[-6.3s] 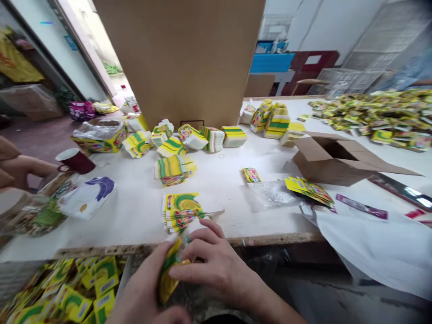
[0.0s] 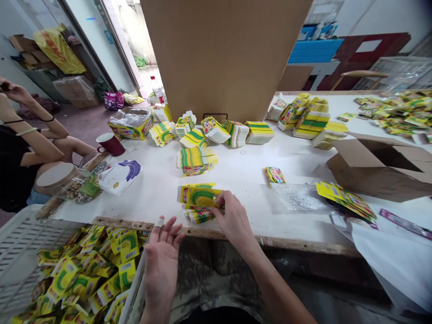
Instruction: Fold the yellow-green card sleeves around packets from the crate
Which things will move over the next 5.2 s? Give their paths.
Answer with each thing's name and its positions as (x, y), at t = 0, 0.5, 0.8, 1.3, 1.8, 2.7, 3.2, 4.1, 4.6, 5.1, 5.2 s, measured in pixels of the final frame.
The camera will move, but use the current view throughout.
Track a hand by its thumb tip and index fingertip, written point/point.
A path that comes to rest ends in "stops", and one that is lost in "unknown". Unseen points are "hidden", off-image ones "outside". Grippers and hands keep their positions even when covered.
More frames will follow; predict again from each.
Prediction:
yellow-green card sleeve: (200, 196) (178, 237) (189, 241) (212, 245) (212, 243) (205, 236) (152, 241) hidden hidden hidden hidden
yellow-green card sleeve: hidden (200, 192) (200, 192) (200, 192) (200, 192) (200, 192) (200, 192) (171, 237) (193, 244) (212, 248) (208, 244)
right hand: (213, 210)/(216, 206) (192, 254)/(194, 241) (217, 233)/(207, 235) (220, 229)/(216, 205) (215, 233)/(207, 205) (213, 251)/(210, 220) (209, 216)/(211, 194) (183, 271)/(191, 244) (215, 244)/(201, 248) (208, 240)/(202, 214) (208, 244)/(205, 210)

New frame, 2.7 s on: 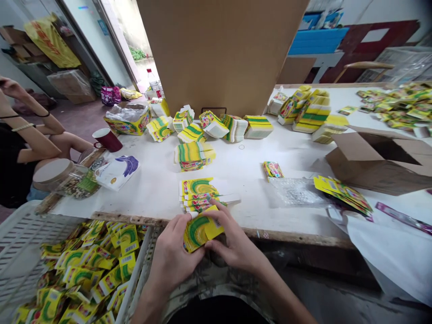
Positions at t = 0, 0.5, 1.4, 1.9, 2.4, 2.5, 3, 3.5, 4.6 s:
yellow-green card sleeve: (202, 229) (149, 234) hidden hidden hidden hidden hidden hidden hidden
yellow-green card sleeve: (197, 187) (197, 187) (167, 230) (189, 236) (208, 241) (204, 237) (195, 231) (199, 230) (82, 253)
left hand: (201, 238)/(195, 217) (163, 246)/(151, 224) (149, 242)/(170, 222) (176, 252)/(172, 206) (208, 249)/(205, 227) (208, 245)/(200, 220) (200, 242)/(189, 220) (204, 238)/(188, 218) (81, 257)/(119, 229)
right hand: (209, 243)/(206, 214) (205, 210)/(208, 188) (180, 263)/(188, 237) (211, 237)/(197, 241) (204, 232)/(198, 208) (204, 236)/(202, 204) (206, 240)/(197, 223) (207, 226)/(201, 204) (212, 198)/(214, 191)

